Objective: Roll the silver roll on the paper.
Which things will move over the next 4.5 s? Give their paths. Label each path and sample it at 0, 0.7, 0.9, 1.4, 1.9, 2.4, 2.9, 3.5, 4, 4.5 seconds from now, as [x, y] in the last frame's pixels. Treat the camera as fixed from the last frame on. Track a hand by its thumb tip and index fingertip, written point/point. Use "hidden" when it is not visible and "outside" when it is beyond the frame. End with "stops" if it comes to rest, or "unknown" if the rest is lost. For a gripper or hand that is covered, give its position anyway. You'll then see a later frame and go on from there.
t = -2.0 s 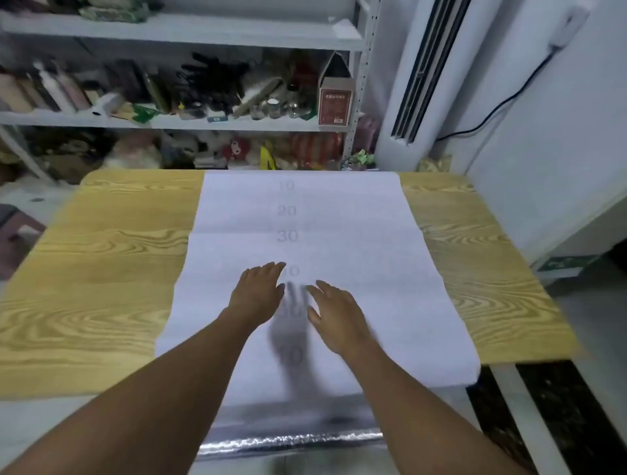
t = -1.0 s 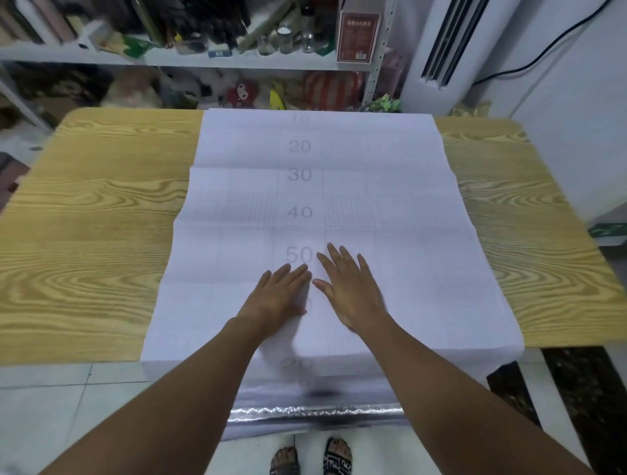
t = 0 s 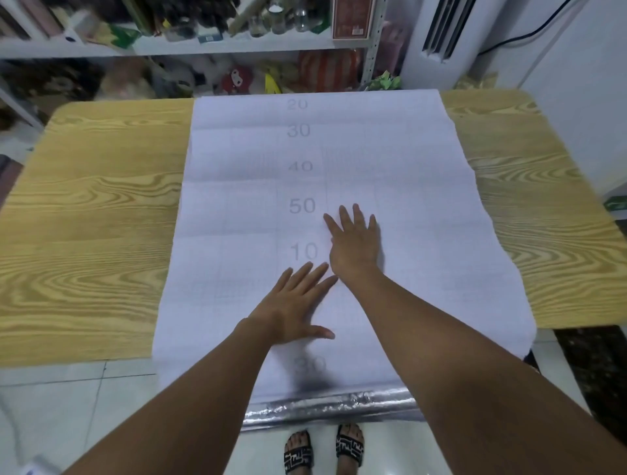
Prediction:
silver foil roll with white numbered backing: [327, 405] [330, 343] [329, 328] [344, 296] [341, 284] [348, 307] [345, 304] [342, 295] [342, 288] [339, 287]
left hand: [337, 333]/[336, 271] [300, 256]/[308, 223] [322, 261]/[313, 234] [341, 295]/[321, 292] [341, 290]/[327, 270] [328, 304]/[332, 292] [316, 312]/[332, 277] [318, 297]/[328, 276] [324, 292]/[327, 277] [310, 288]/[318, 261]
right hand: [334, 238]/[328, 208] [327, 270]/[323, 257] [324, 261]/[323, 236] [329, 238]/[330, 220] [343, 288]/[344, 270] [351, 308]/[355, 294] [355, 315]/[359, 290] [366, 288]/[353, 274] [349, 290]/[353, 271] [358, 280]/[357, 270]

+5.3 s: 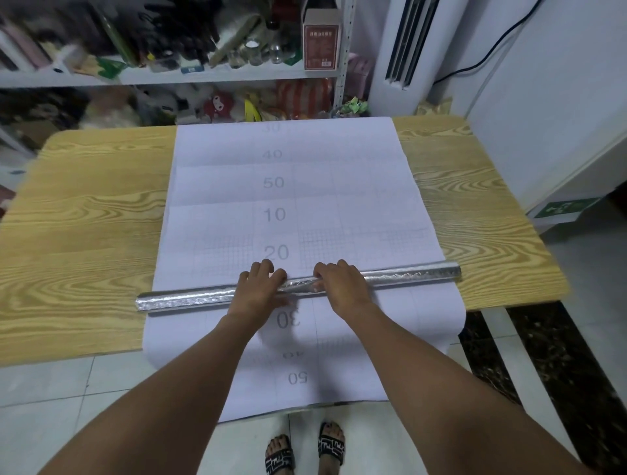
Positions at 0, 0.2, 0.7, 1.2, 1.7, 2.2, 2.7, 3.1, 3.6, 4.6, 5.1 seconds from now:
left hand: [287, 298]/[282, 277] [281, 291]/[283, 272] [275, 280]/[277, 273] [274, 288]/[278, 271] [264, 284]/[278, 274] [277, 292]/[280, 269] [272, 281]/[279, 264] [276, 306]/[273, 288] [275, 284]/[274, 273] [281, 296]/[273, 278] [278, 283]/[276, 276]
right hand: [335, 283]/[318, 272] [330, 282]/[316, 274] [309, 287]/[318, 273] [310, 277]/[314, 269] [307, 289]/[316, 272] [328, 282]/[314, 271] [307, 297]/[310, 269] [321, 281]/[316, 273] [332, 278]/[316, 272] [322, 282]/[310, 267] [311, 293]/[316, 276]

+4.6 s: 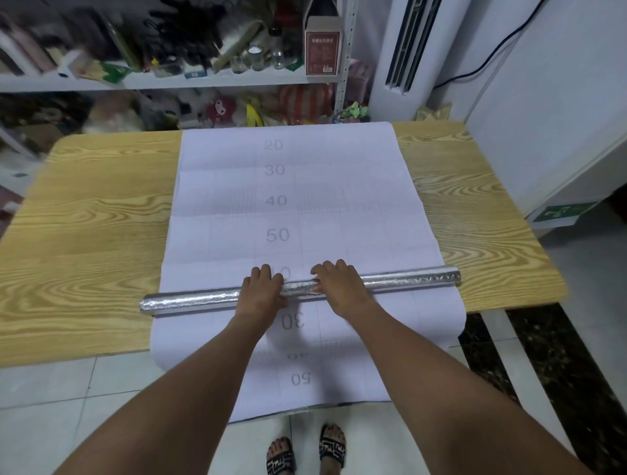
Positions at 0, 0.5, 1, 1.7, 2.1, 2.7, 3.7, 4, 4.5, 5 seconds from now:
left hand: [285, 298]/[278, 280] [283, 285]/[281, 278] [280, 296]/[279, 270] [272, 287]/[279, 266] [273, 294]/[275, 280] [272, 290]/[273, 280] [274, 285]/[273, 279] [269, 308]/[276, 282] [263, 287]/[272, 270] [278, 296]/[274, 281]
right hand: [325, 284]/[314, 269] [315, 295]/[319, 278] [323, 281]/[323, 277] [319, 290]/[322, 275] [315, 286]/[321, 278] [317, 287]/[319, 280] [311, 291]/[312, 267] [322, 287]/[317, 280] [303, 296]/[314, 271] [315, 288]/[315, 279]

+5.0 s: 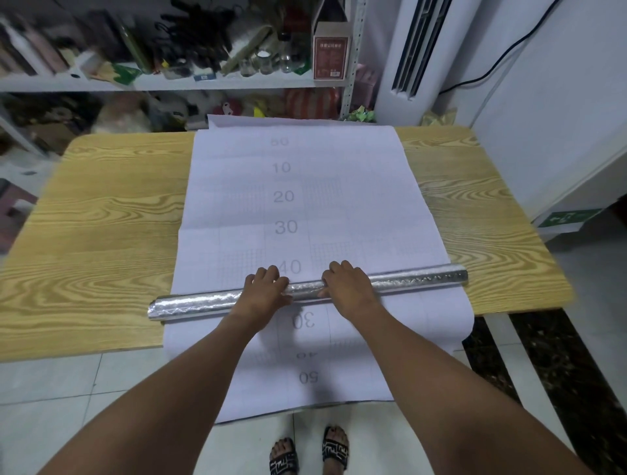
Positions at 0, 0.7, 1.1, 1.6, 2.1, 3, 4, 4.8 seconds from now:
left hand: [288, 295]/[284, 281] [287, 286]/[285, 281] [290, 287]/[289, 275] [288, 285]/[289, 267] [295, 295]/[286, 275] [287, 282]/[282, 256] [284, 283]/[277, 278] [284, 293]/[277, 275]
right hand: [325, 288]/[325, 279] [316, 295]/[322, 278] [323, 283]/[323, 276] [310, 290]/[317, 264] [315, 286]/[318, 275] [321, 290]/[318, 262] [313, 287]/[325, 271] [311, 290]/[325, 272]

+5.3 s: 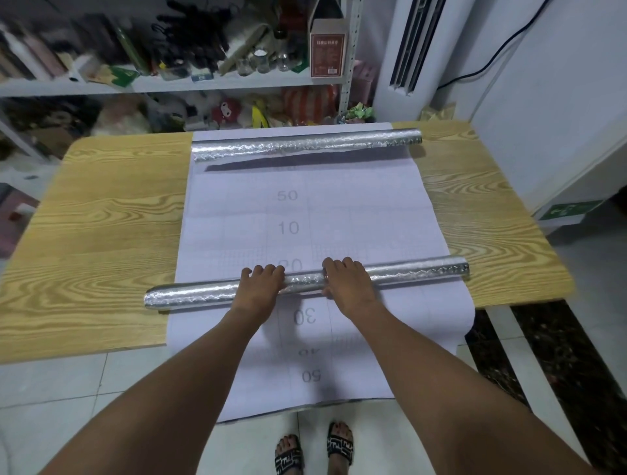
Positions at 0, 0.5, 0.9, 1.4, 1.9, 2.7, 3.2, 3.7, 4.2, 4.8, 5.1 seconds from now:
left hand: [279, 278]/[279, 272] [285, 289]/[280, 263] [285, 283]/[279, 274] [286, 295]/[282, 269] [284, 279]/[281, 262] [287, 287]/[282, 262] [287, 287]/[283, 272] [289, 295]/[280, 264] [286, 281]/[286, 259] [288, 295]/[282, 263] [282, 290]/[281, 260]
right hand: [325, 283]/[327, 266] [337, 285]/[324, 263] [318, 288]/[325, 268] [320, 276]/[324, 267] [310, 285]/[320, 261] [325, 277]/[317, 255] [322, 290]/[323, 268] [312, 278]/[325, 267] [311, 278]/[322, 246] [316, 276]/[327, 252] [319, 269]/[327, 263]

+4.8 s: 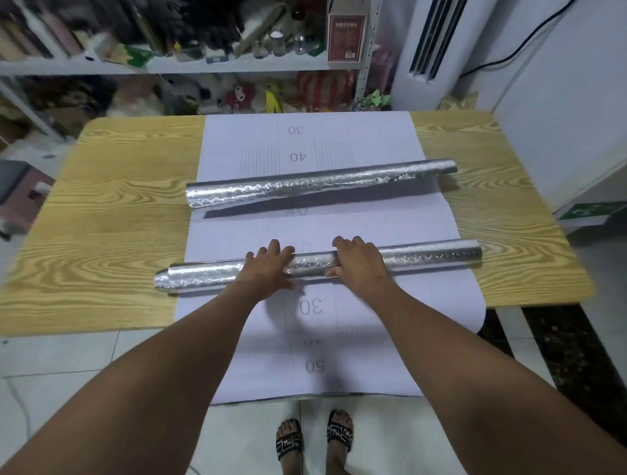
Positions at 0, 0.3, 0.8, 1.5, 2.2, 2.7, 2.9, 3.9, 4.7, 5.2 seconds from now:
silver foil roll with white numbered backing: [315, 264] [314, 268] [313, 268] [311, 253] [311, 246] [310, 241] [309, 239] [308, 236] [309, 228] [312, 232]
left hand: [295, 284]/[290, 252] [290, 280]/[290, 249] [291, 272]/[287, 252] [292, 267]/[289, 239] [288, 248]/[283, 236] [287, 256]/[283, 236] [278, 268]/[281, 233] [263, 254]/[277, 234] [269, 249]/[287, 223] [292, 256]/[286, 230]
right hand: [324, 267]/[337, 243] [328, 260]/[336, 254] [322, 268]/[337, 254] [316, 258]/[332, 239] [320, 242]/[331, 229] [319, 242]/[332, 228] [316, 259]/[329, 224] [333, 237]/[324, 223] [326, 237]/[323, 217] [318, 240]/[325, 218]

